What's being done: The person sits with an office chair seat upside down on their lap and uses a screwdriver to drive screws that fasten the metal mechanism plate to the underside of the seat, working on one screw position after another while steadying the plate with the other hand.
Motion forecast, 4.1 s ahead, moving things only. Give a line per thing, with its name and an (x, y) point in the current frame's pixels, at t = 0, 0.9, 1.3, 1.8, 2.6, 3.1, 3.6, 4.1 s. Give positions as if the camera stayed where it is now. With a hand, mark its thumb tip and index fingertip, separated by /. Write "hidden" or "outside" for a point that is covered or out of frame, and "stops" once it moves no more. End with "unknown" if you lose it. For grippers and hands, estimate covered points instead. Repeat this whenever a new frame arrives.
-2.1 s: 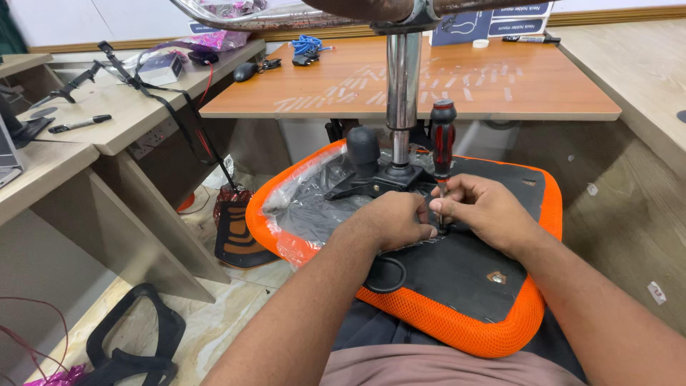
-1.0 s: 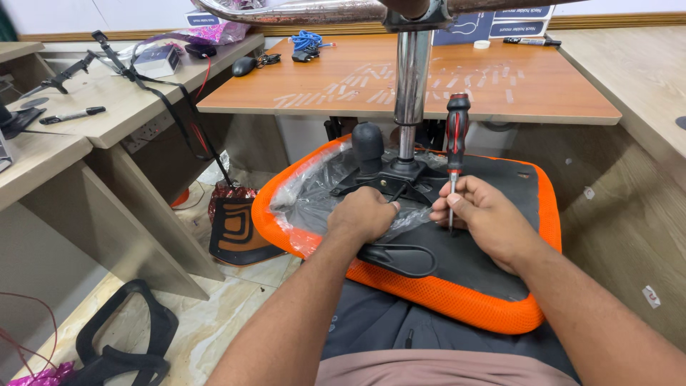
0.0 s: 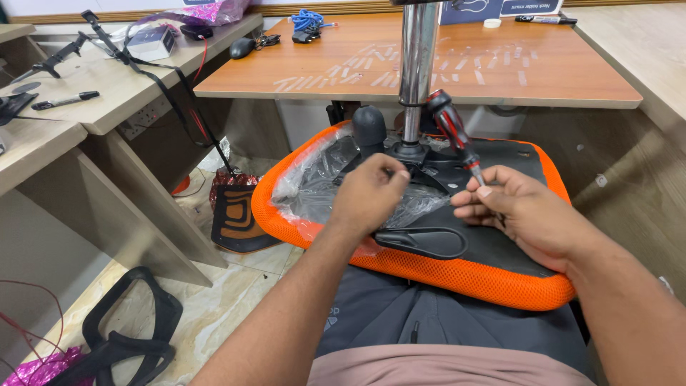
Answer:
red and black screwdriver: (461, 145) (563, 130) (549, 131) (486, 146) (412, 201) (463, 210) (517, 185) (542, 166)
orange office chair seat with metal base: (413, 206) (414, 199) (411, 199) (416, 204) (416, 197) (420, 197) (432, 193) (443, 188)
left hand: (403, 175)/(397, 174) (513, 247)/(512, 230) (522, 247)/(519, 235) (364, 173)/(335, 163) (340, 184)/(323, 182) (359, 192)/(328, 185) (372, 190)/(355, 192) (382, 192)/(366, 183)
right hand: (481, 186)/(472, 190) (569, 139)/(543, 139) (546, 149)/(526, 151) (477, 180)/(484, 175) (418, 232)/(409, 214) (479, 239)/(453, 224) (521, 220)/(516, 208) (544, 206)/(531, 192)

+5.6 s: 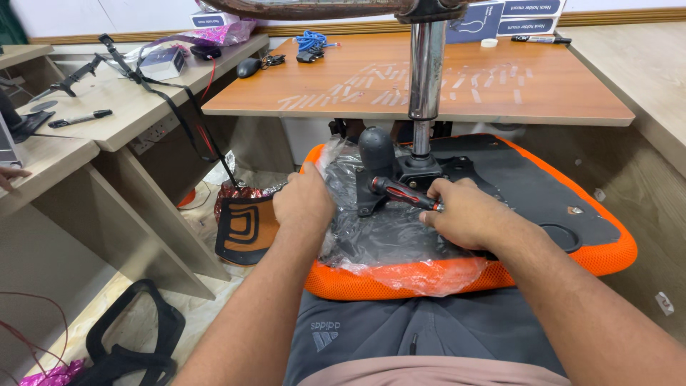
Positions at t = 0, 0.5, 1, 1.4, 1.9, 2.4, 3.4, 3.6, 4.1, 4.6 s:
red and black screwdriver: (413, 197) (419, 203) (435, 241) (428, 190) (384, 134) (419, 132) (430, 141) (428, 146) (423, 146) (432, 136)
orange office chair seat with metal base: (445, 209) (449, 212) (459, 228) stops
left hand: (323, 192)/(307, 176) (317, 204)/(306, 201) (367, 229)/(358, 216) (370, 230)/(374, 225) (384, 244)/(377, 233) (372, 243)/(389, 230) (381, 224)/(383, 214) (387, 227)/(388, 216) (387, 231)/(381, 225) (391, 229)/(379, 227)
right hand: (424, 219)/(434, 198) (434, 231)/(440, 215) (472, 263)/(451, 243) (451, 212)/(440, 197) (389, 158)/(386, 157) (404, 143)/(403, 137) (417, 153)/(416, 150) (413, 157)/(413, 152) (409, 160)/(408, 157) (416, 151)/(415, 147)

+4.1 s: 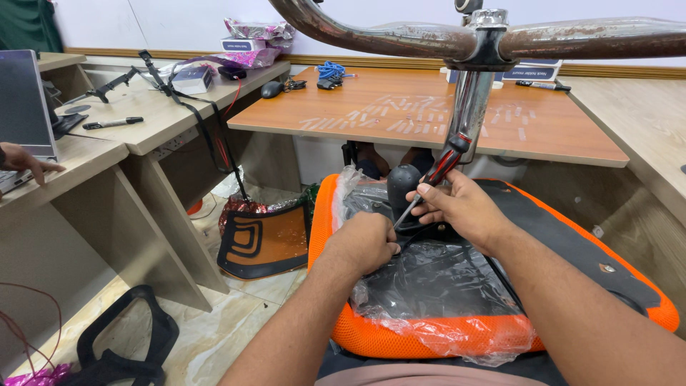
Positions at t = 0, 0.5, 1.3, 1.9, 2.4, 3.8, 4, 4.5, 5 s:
red and black screwdriver: (436, 175) (445, 166) (430, 172) (425, 174) (403, 174) (412, 171) stops
left hand: (397, 252)/(392, 246) (401, 250)/(390, 247) (399, 247)/(390, 246) (401, 251)/(391, 249) (401, 254)/(388, 249) (395, 228)/(389, 213) (388, 236)/(386, 214) stops
right hand: (423, 186)/(421, 183) (430, 178)/(428, 175) (419, 188)/(418, 185) (409, 215)/(404, 211) (393, 218)/(397, 217) (399, 218)/(403, 214) (405, 215)/(399, 210) (400, 216)/(410, 216) (400, 216)/(405, 216)

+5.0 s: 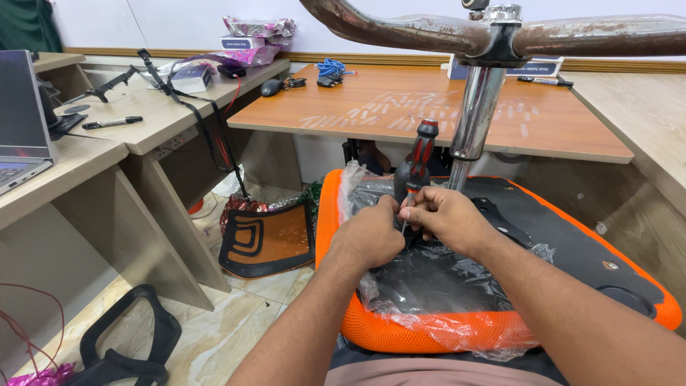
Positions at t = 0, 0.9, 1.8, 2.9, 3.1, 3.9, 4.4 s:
left hand: (392, 231)/(390, 209) (402, 239)/(390, 228) (396, 236)/(400, 223) stops
right hand: (403, 213)/(407, 213) (396, 212)/(395, 209) (417, 185)/(408, 170) (412, 189)/(416, 174) (410, 191)/(415, 171) (411, 194)/(415, 181) (404, 194)/(419, 177)

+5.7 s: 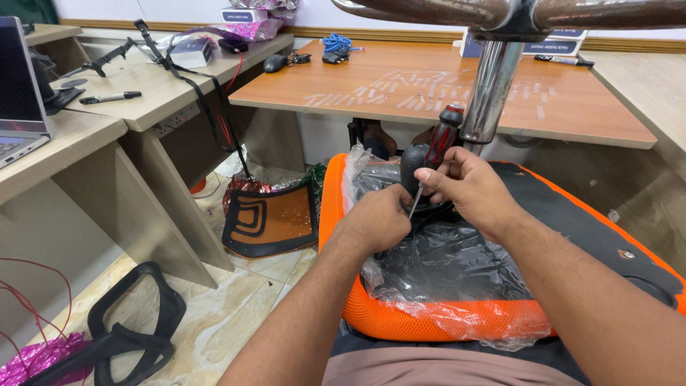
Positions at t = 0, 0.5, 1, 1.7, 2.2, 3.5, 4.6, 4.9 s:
left hand: (399, 217)/(406, 206) (396, 215)/(404, 204) (390, 227)/(394, 213) (395, 232)/(394, 228) (395, 232)/(394, 229) (403, 239)/(396, 228) stops
right hand: (424, 173)/(424, 167) (421, 171)/(421, 157) (414, 180)/(417, 165) (419, 170)/(422, 160) (423, 175)/(431, 161) (418, 177)/(423, 166) (427, 168)/(421, 152) (417, 173)/(422, 163)

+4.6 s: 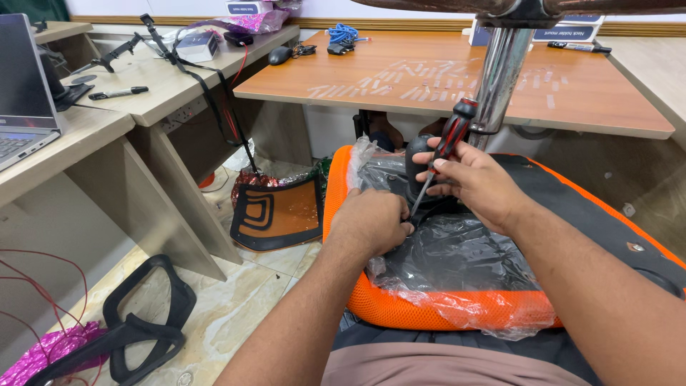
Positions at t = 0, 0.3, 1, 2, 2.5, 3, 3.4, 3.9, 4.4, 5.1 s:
left hand: (409, 233)/(403, 222) (411, 231)/(403, 222) (409, 230)/(401, 223) (410, 232)/(404, 223) (411, 232)/(403, 224) (410, 231)/(403, 224) (410, 231)/(403, 225) (408, 229)/(403, 225) (405, 226)/(403, 223) (391, 226)/(400, 222)
right hand: (433, 161)/(427, 145) (424, 166)/(429, 156) (437, 164)/(431, 150) (439, 166)/(435, 152) (436, 170)/(437, 154) (432, 172)/(441, 158) (428, 174)/(436, 154) (427, 173)/(433, 158) (432, 167)/(435, 156) (436, 171)/(431, 160)

